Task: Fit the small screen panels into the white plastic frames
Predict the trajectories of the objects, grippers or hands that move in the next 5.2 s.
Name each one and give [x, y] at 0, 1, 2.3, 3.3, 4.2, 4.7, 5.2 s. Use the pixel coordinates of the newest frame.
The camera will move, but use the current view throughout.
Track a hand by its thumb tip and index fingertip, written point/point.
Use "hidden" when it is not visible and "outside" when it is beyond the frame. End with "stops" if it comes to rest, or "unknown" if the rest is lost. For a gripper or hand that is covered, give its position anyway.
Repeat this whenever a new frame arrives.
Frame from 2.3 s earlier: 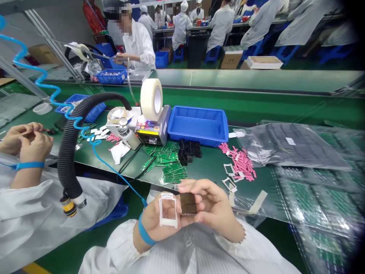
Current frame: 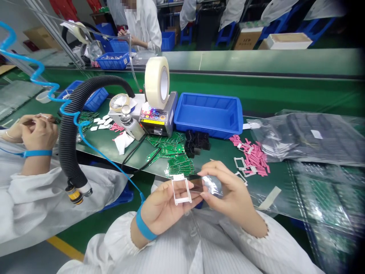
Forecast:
white plastic frame: [181, 190] [186, 192] [189, 185] [189, 187] [192, 192] [188, 180] [193, 179]
small dark screen panel: [196, 185] [187, 193] [189, 185] [189, 187] [192, 192] hidden hidden
white backlight plate: hidden hidden [255, 131] [195, 175] [217, 182] [189, 178] [192, 177]
left hand: [176, 181]/[192, 185] [178, 190]/[195, 192] [182, 180]/[192, 177] [183, 186]/[195, 180] [184, 191]/[200, 185] [189, 185]/[191, 172] [190, 175]/[198, 175]
right hand: [201, 185]/[199, 176] [194, 197]/[187, 184] [259, 130]/[256, 132] [203, 182]/[196, 183] [228, 182]/[208, 175] [195, 185]/[191, 181] [238, 167]/[234, 162]

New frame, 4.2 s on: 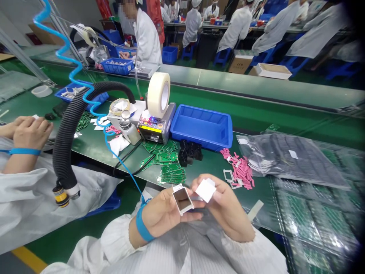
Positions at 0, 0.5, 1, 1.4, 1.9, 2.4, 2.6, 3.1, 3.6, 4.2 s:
white plastic frame: [182, 199] [179, 187] [184, 187] [187, 190] [186, 195] [176, 189] [170, 184] [175, 190] [122, 182] [87, 193]
small dark screen panel: [182, 199] hidden hidden hidden hidden hidden hidden hidden [122, 182] [87, 193]
white backlight plate: [205, 190] [180, 185] [184, 185] [187, 188] [186, 192] [176, 187] [169, 181] [174, 189] hidden hidden
pink connector strip: hidden hidden hidden [254, 184] [226, 189] [174, 198] [172, 191] [179, 191] hidden hidden
left hand: [175, 198]/[191, 193] [180, 192]/[183, 180] [182, 183]/[189, 183] [185, 184]/[193, 186] [181, 189]/[192, 189] [173, 186]/[183, 190] [166, 180]/[174, 177] [170, 194]/[178, 180] [117, 184]/[117, 175] [87, 195]/[84, 183]
right hand: [216, 191]/[198, 184] [186, 192]/[182, 188] [225, 179]/[223, 174] [253, 182]/[256, 186] [214, 197]/[211, 202] [183, 193]/[178, 199] [175, 192]/[173, 184] [176, 191]/[178, 189] [152, 155]/[153, 155] [157, 134]/[156, 136]

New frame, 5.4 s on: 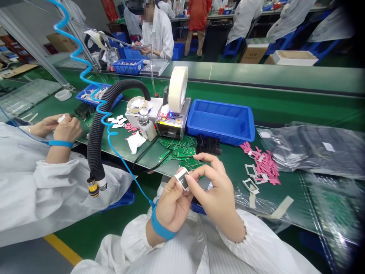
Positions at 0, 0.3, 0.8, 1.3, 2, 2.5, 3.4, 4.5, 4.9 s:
white plastic frame: [184, 180] [172, 173] [186, 197] [166, 179] [186, 182] [180, 172] [191, 188] [193, 193] [191, 190]
small dark screen panel: [184, 181] [172, 173] hidden hidden hidden hidden hidden hidden hidden
white backlight plate: hidden hidden [186, 197] [165, 178] [186, 181] [180, 171] hidden hidden hidden
pink connector strip: hidden hidden hidden [167, 186] [187, 190] hidden hidden hidden hidden
green circuit board: hidden hidden hidden [185, 168] [197, 170] [190, 164] [193, 176] [200, 178] [203, 176]
left hand: [182, 180]/[182, 171] [172, 175]/[173, 171] [183, 198]/[187, 184] [162, 176]/[169, 171] [181, 176]/[188, 176] [175, 169]/[179, 169] [187, 181]/[195, 175] [189, 187]/[198, 183] [187, 184]/[197, 181]
right hand: [188, 173]/[191, 181] [169, 205]/[166, 181] [193, 197]/[186, 195] [181, 171]/[186, 166] [209, 184]/[202, 178] [194, 169]/[190, 172] [208, 207]/[194, 202] [213, 207]/[200, 201] [215, 204]/[201, 200]

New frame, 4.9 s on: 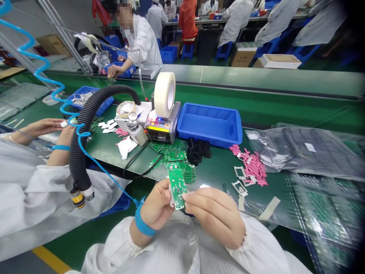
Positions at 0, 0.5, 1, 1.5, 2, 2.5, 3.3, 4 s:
green circuit board: [177, 187] [175, 180] [191, 173] [252, 102] [265, 106] [293, 114] [293, 114] hidden
white plastic frame: [240, 173] [240, 173] [240, 173] [240, 173] [240, 173] [242, 165] [182, 191] [99, 197]
left hand: [170, 192]/[182, 187] [173, 187]/[181, 178] [188, 185]/[192, 170] [169, 180]/[169, 179] [177, 180]/[177, 178] [188, 187]/[188, 185] [182, 186]/[186, 184] [94, 199]/[95, 191]
right hand: [196, 212]/[184, 208] [187, 201]/[179, 199] [188, 190]/[188, 182] [248, 106]/[253, 104] [251, 112]/[248, 114] [239, 163]/[245, 171] [211, 155]/[213, 153] [135, 180]/[138, 173]

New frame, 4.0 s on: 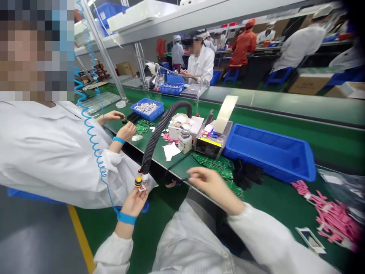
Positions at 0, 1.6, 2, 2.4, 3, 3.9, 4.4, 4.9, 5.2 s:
white plastic frame: [142, 187] [279, 243] [277, 256] [237, 212] [250, 225] [274, 253] [268, 247] [252, 224] [235, 204]
small dark screen panel: hidden [290, 233] [283, 235] [250, 205] [260, 219] [279, 229] [274, 225] [261, 213] [255, 201]
left hand: [140, 187]/[141, 180] [296, 261]/[297, 252] [283, 258]/[290, 253] [238, 205]/[244, 208] [250, 217]/[259, 225] [279, 263]/[294, 251] [276, 258]/[286, 244] [251, 214]/[262, 223] [228, 189]/[245, 202]
right hand: [188, 181]/[189, 176] [300, 230]/[300, 234] [286, 228]/[284, 235] [283, 229]/[284, 240] [254, 225]/[250, 214] [284, 223]/[284, 230] [277, 218]/[278, 225] [274, 221]/[275, 232] [262, 213]/[262, 221]

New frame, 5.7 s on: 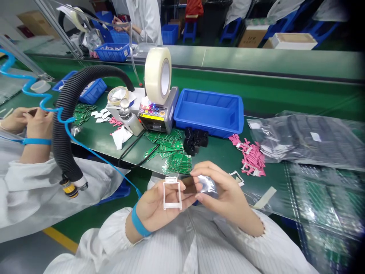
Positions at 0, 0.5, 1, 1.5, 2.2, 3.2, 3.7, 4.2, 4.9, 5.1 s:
white plastic frame: [172, 193] [181, 192] [182, 181] [182, 183] [190, 187] [184, 194] [187, 191] [171, 183] [182, 174] [190, 176]
small dark screen panel: [190, 185] [181, 194] [182, 181] [182, 183] [190, 187] [184, 194] [187, 191] [171, 183] [182, 174] [191, 176]
white backlight plate: hidden hidden hidden hidden [205, 178] [191, 178] [192, 179] [186, 177] [240, 160] [214, 180]
left hand: [163, 180]/[184, 187] [173, 188]/[190, 186] [175, 175]/[185, 171] [176, 177]/[182, 171] [179, 179]/[194, 176] [178, 192]/[192, 186] [183, 190]/[194, 185] [162, 175]/[177, 176] [174, 174]/[185, 165] [184, 180]/[189, 166]
right hand: [193, 190]/[191, 176] [187, 201]/[189, 187] [183, 223]/[187, 170] [239, 129]/[241, 125] [220, 184]/[213, 187] [193, 170]/[186, 167] [196, 172]/[190, 174] [202, 178]/[200, 175] [248, 165]/[227, 149] [215, 186]/[209, 162]

